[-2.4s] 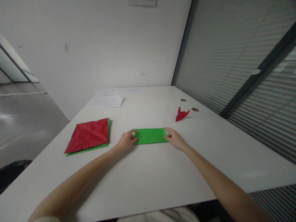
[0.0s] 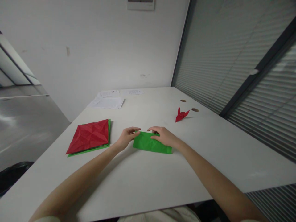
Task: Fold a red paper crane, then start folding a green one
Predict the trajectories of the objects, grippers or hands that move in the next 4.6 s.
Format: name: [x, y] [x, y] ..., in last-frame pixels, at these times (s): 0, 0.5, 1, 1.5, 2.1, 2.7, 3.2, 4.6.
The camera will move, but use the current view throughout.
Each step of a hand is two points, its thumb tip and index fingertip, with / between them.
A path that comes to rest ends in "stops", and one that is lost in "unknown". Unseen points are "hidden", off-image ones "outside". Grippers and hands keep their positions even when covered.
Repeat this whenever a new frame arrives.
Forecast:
green paper sheet: [152, 142] [150, 140] [151, 140] [151, 141] [151, 140] [147, 140] [147, 138] [144, 137]
left hand: [140, 132]/[140, 130] [138, 127]/[136, 124] [139, 128]/[138, 126] [139, 127]/[138, 128] [133, 123]/[133, 122] [133, 122]/[132, 122] [132, 122]/[131, 123] [132, 120]/[132, 128]
right hand: [151, 137]/[147, 132] [142, 126]/[142, 129] [140, 126]/[140, 127] [139, 125]/[139, 127] [146, 113]/[146, 115] [142, 117]/[143, 117] [144, 115]/[145, 114] [145, 114]/[145, 115]

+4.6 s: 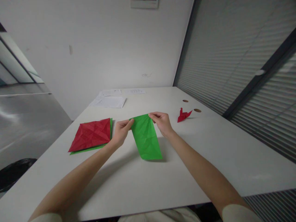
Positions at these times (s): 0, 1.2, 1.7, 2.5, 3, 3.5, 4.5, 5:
green paper sheet: [147, 138] [144, 148] [143, 159] [148, 146] [142, 126] [143, 127] [147, 143] [151, 145]
left hand: [135, 120]/[135, 127] [140, 123]/[131, 133] [148, 133]/[138, 140] [146, 135]/[136, 141] [133, 122]/[130, 132] [135, 122]/[129, 133] [140, 125]/[139, 121] [139, 125]/[139, 127]
right hand: [148, 114]/[147, 115] [148, 115]/[146, 115] [140, 129]/[143, 131] [149, 121]/[151, 122] [146, 114]/[148, 111] [151, 110]/[151, 116] [144, 120]/[143, 125] [143, 123]/[142, 127]

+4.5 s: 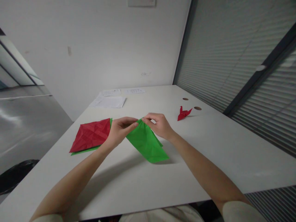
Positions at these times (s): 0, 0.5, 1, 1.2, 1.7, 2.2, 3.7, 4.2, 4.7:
green paper sheet: [147, 142] [150, 144] [145, 134] [140, 125] [139, 117] [138, 115] [144, 132] stops
left hand: [138, 124]/[137, 120] [138, 124]/[138, 126] [127, 117]/[128, 119] [119, 112]/[118, 116] [112, 111]/[111, 115] [110, 111]/[110, 115] [128, 129]/[127, 131] [129, 130]/[129, 130] [129, 134]/[140, 131]
right hand: [142, 119]/[142, 124] [142, 122]/[141, 126] [146, 127]/[146, 128] [152, 123]/[153, 122] [158, 104]/[156, 106] [161, 103]/[158, 101] [155, 125]/[155, 125] stops

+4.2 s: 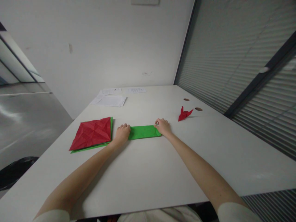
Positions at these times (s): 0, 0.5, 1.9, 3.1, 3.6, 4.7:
left hand: [130, 129]/[129, 130] [129, 133]/[141, 131] [139, 139]/[146, 136] [139, 138]/[148, 134] [141, 138]/[146, 133] [143, 139]/[139, 128]
right hand: [155, 126]/[156, 124] [155, 125]/[155, 126] [139, 137]/[142, 134] [151, 138]/[153, 129] [155, 146]/[157, 137] [149, 134]/[155, 124]

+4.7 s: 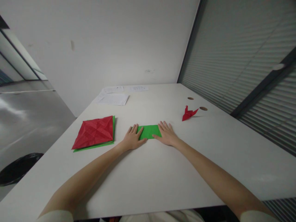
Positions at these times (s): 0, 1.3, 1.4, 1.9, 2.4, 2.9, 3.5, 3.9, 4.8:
green paper sheet: [148, 132] [156, 144] [156, 145] [152, 130] [150, 136] stops
left hand: [146, 139]/[142, 127] [147, 124]/[146, 122] [147, 124]/[144, 124] [134, 116]/[133, 119] [135, 126]/[135, 127] [151, 145]/[156, 137] [149, 145]/[154, 137] stops
right hand: [153, 135]/[158, 124] [156, 134]/[155, 133] [156, 136]/[154, 135] [165, 126]/[166, 127] [161, 131]/[163, 132] [161, 135]/[162, 136] [171, 148]/[159, 138] [164, 146]/[160, 142] [159, 135]/[157, 136]

